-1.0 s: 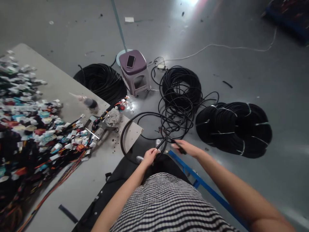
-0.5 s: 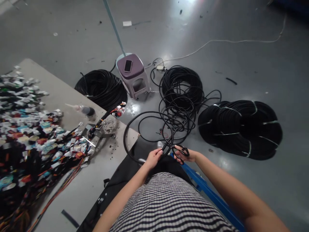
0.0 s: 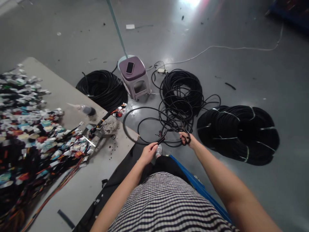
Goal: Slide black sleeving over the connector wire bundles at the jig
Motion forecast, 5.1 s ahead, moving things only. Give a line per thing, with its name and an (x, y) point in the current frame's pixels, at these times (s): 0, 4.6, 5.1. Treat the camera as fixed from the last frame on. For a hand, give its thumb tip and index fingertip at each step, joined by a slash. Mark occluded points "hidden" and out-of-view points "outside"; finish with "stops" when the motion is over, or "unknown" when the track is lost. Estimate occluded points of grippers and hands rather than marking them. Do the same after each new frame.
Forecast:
black sleeving tube: (131, 112) (71, 219) (79, 197)
black-handled scissors: (183, 137) (90, 179) (90, 179)
left hand: (158, 145)/(159, 144) (76, 222)/(83, 209) (69, 207)/(78, 198)
right hand: (177, 134)/(181, 139) (62, 220)/(69, 200) (90, 175)/(93, 159)

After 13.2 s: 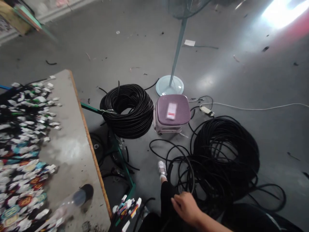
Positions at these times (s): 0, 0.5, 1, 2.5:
black sleeving tube: (192, 177) (188, 204) outside outside
right hand: (173, 199)/(177, 207) outside outside outside

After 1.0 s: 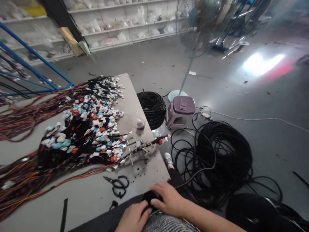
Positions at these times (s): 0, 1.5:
black sleeving tube: (188, 180) (156, 158)
left hand: (150, 211)/(149, 216) (124, 159)/(129, 158)
right hand: (155, 201)/(152, 190) (161, 162)/(161, 159)

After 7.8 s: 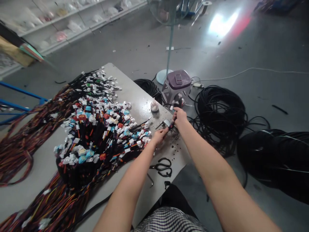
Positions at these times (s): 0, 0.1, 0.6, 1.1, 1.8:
black-handled scissors: (162, 168) (162, 168) (162, 168) (162, 168) (176, 166)
wire bundle with connectors: (174, 119) (182, 117) (176, 116) (171, 124) hidden

